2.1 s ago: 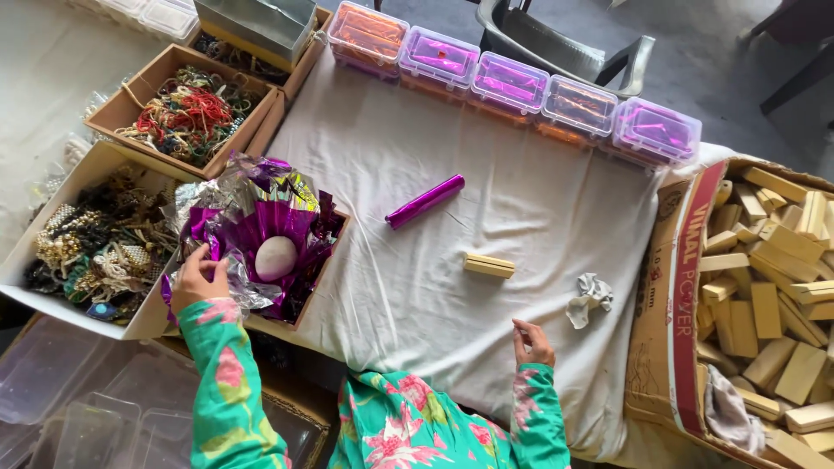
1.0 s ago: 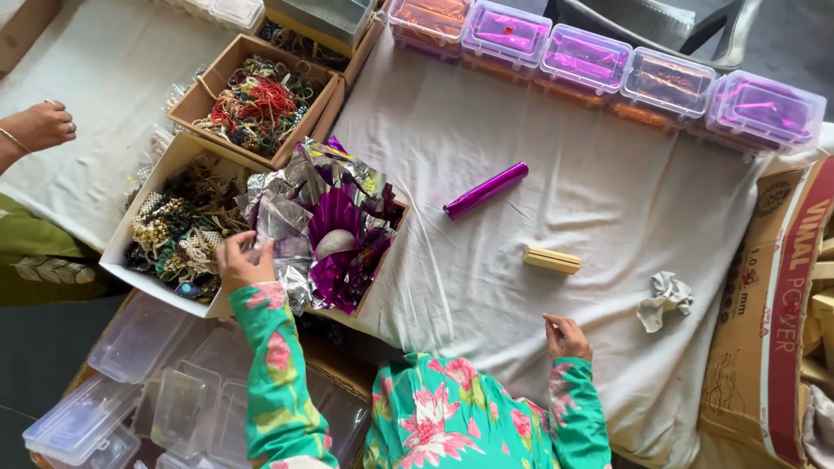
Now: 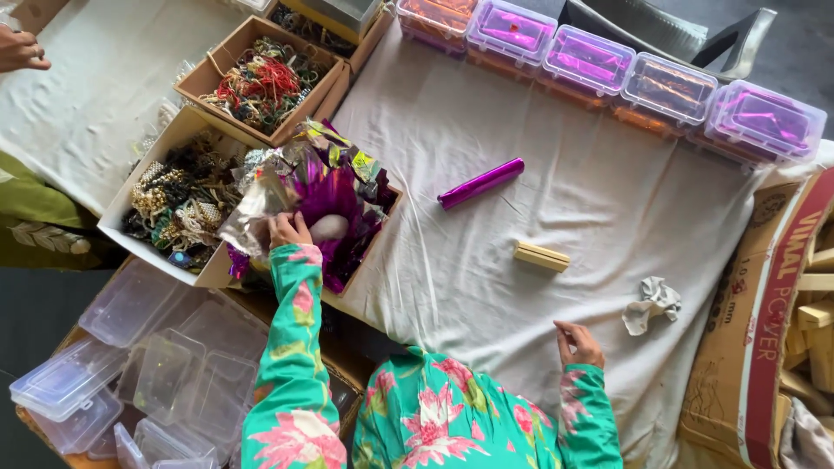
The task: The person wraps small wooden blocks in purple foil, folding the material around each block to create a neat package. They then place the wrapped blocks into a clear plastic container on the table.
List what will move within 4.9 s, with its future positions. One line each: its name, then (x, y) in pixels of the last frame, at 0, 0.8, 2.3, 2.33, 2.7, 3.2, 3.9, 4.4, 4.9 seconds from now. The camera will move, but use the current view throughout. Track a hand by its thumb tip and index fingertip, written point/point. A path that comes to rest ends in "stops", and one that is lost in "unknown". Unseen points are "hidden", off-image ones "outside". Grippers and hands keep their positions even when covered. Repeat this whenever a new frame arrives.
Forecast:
smooth oval stone: (328, 229) (331, 249) (320, 229) (319, 224) (312, 190) (327, 198) (353, 195) stops
purple foil wrapping sheet with silver back: (328, 199) (328, 199) (343, 207) (347, 206) (405, 220) (516, 238) (540, 226) (580, 242) (532, 233)
bunch of crinkled silver and purple foil sheets: (271, 206) (281, 208) (272, 184) (272, 184) (295, 193) (311, 203) (335, 203) stops
left hand: (299, 210)/(293, 216) (320, 236)/(300, 225) (360, 255)/(307, 234) (357, 248)/(300, 228) (336, 196)/(284, 196) (343, 195)/(327, 182) (528, 277)/(534, 271) (540, 275)/(536, 263) (575, 308)/(562, 275)
right hand: (559, 328)/(558, 318) (488, 285)/(481, 277) (391, 211)/(393, 203) (393, 213)/(396, 205) (455, 228)/(458, 223) (567, 277)/(564, 273) (569, 290)/(601, 276) (575, 276)/(576, 272) (560, 291)/(546, 281)

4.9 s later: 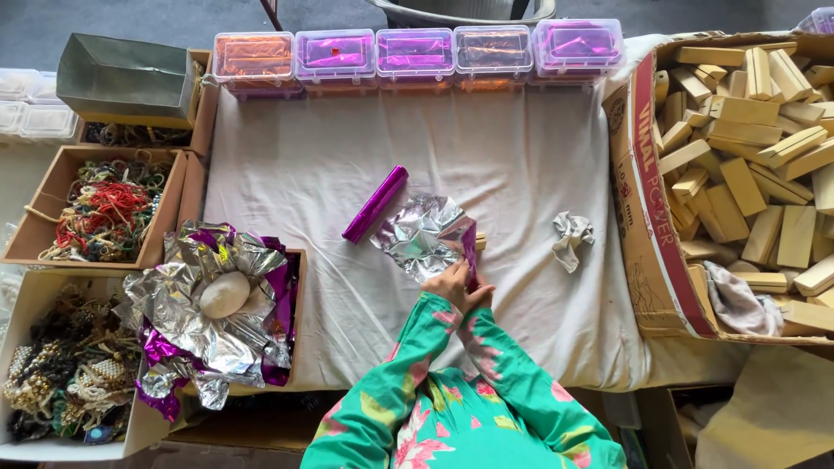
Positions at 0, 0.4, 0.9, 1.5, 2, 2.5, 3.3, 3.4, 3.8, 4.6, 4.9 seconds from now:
purple foil wrapping sheet with silver back: (427, 238) (398, 214) (451, 238) (468, 223) stops
small stack of wooden blocks: (478, 242) (464, 243) (508, 235) (465, 248) (474, 253) (478, 260) (475, 257) stops
left hand: (491, 288)/(468, 263) (432, 258)/(425, 254) (464, 279)/(469, 266) (496, 325)/(493, 283) (452, 281)/(442, 262) (459, 274)/(454, 250) (458, 275)/(447, 248) (457, 275)/(448, 248) (477, 287)/(471, 267) (466, 268)/(464, 256) (469, 260)/(460, 241)
right hand: (479, 273)/(464, 270) (468, 260)/(480, 220) (507, 252)/(515, 229) (477, 262)/(473, 238) (485, 269)/(481, 246) (484, 269)/(477, 249) (488, 271)/(482, 242) (488, 279)/(484, 244) (491, 276)/(484, 244) (486, 274)/(487, 245) (486, 265)/(485, 245)

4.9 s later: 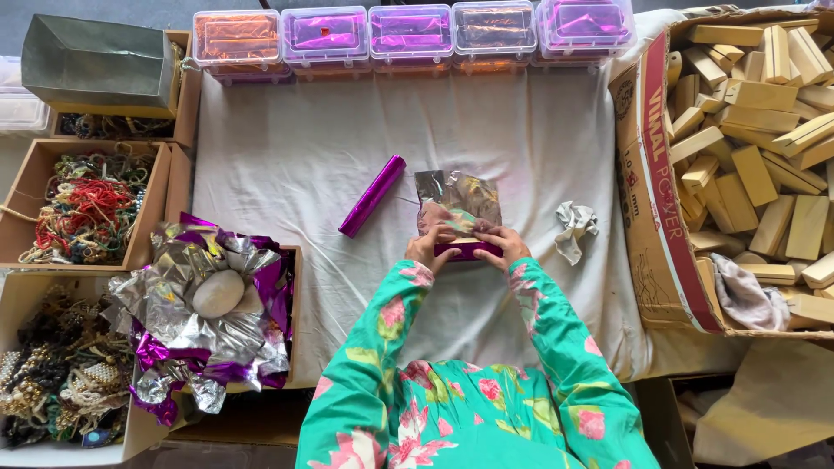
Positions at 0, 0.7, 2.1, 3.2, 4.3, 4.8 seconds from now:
right hand: (476, 254)/(475, 234) (476, 254)/(476, 234) (475, 242)/(466, 220) stops

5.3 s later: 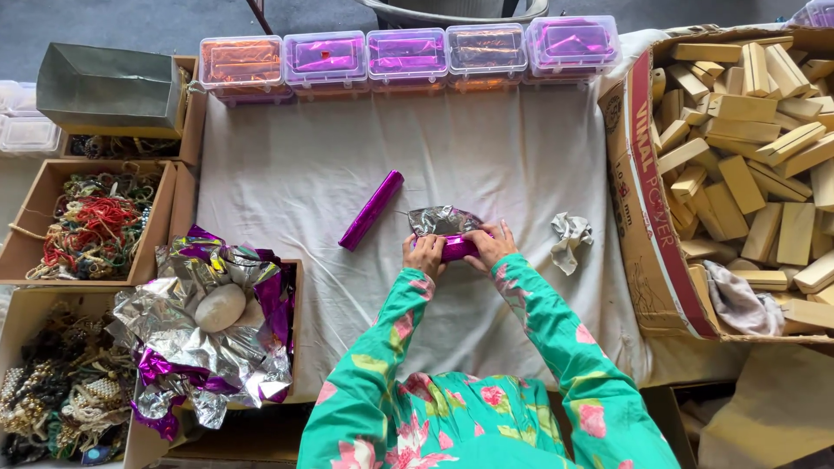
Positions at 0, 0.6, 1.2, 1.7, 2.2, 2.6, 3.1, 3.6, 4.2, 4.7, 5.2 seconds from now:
purple foil wrapping sheet with silver back: (450, 234) (449, 238) (450, 236) (452, 239) (462, 238) (464, 238) (464, 244) (463, 245) (462, 239) (450, 240) (464, 237)
left hand: (444, 265)/(444, 238) (447, 260)/(441, 241) (447, 252)/(437, 230) (440, 247)/(428, 237) (451, 228)/(443, 215) (453, 230)/(448, 228) (459, 242)/(453, 233) (456, 241)/(453, 238) (455, 251)/(452, 229) (398, 234)/(391, 228) (447, 249)/(448, 226)
right hand: (466, 261)/(465, 235) (468, 256)/(464, 230) (466, 246)/(468, 226) (465, 242)/(467, 213) (464, 242)/(463, 206) (466, 239)/(463, 213) (469, 234)/(469, 228) (470, 239)/(467, 232) (470, 254)/(463, 223) (473, 247)/(465, 225) (471, 246)/(470, 219)

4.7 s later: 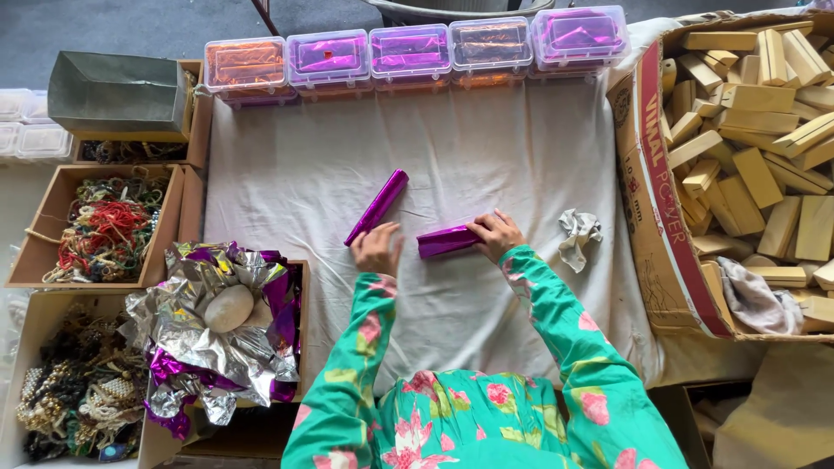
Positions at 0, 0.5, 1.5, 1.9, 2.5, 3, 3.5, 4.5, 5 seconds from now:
purple foil wrapping sheet with silver back: (452, 240) (466, 236) (408, 218) (403, 217) (393, 211) (386, 219) stops
small crumpled white cloth: (579, 237) (579, 237) (579, 237) (579, 237) (579, 237) (579, 237) (564, 228) (513, 256) (513, 256)
left hand: (400, 234)/(392, 228) (450, 248)/(450, 225) (405, 243)/(389, 218) (403, 236)/(386, 224) (385, 225)/(378, 221) (411, 248)/(404, 235) (454, 295)/(456, 281) unknown
right hand: (475, 246)/(467, 223) (473, 245)/(472, 218) (496, 237)/(496, 229) (496, 243)/(495, 236) (496, 244)/(496, 237) (490, 242)/(490, 236) (571, 239)/(566, 224) (521, 265)/(514, 254) (521, 267)/(514, 255)

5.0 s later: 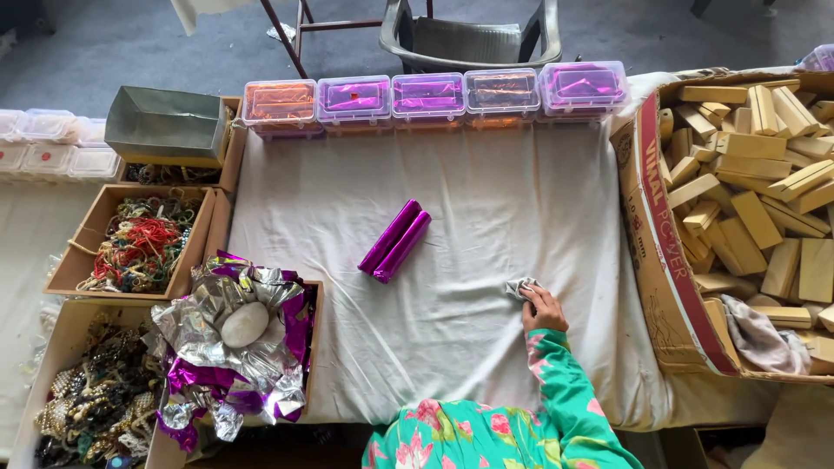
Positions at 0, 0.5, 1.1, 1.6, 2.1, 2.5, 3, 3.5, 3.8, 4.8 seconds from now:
small crumpled white cloth: (521, 288) (517, 288) (524, 288) (520, 287) (477, 276) (479, 275) (491, 266) (484, 264) (448, 273) (501, 262)
empty clear plastic hinged container: hidden hidden (473, 272) (467, 247) (474, 255) (473, 254) (471, 253) (471, 253) (475, 254) (478, 254)
right hand: (530, 300)/(522, 289) (527, 301)/(520, 288) (530, 299)/(523, 288) (533, 298)/(529, 287) (477, 280)/(479, 272) (479, 284)/(470, 281) (486, 276)/(482, 274) (481, 274)/(473, 271) (454, 287)/(446, 280) (497, 272)/(495, 264)

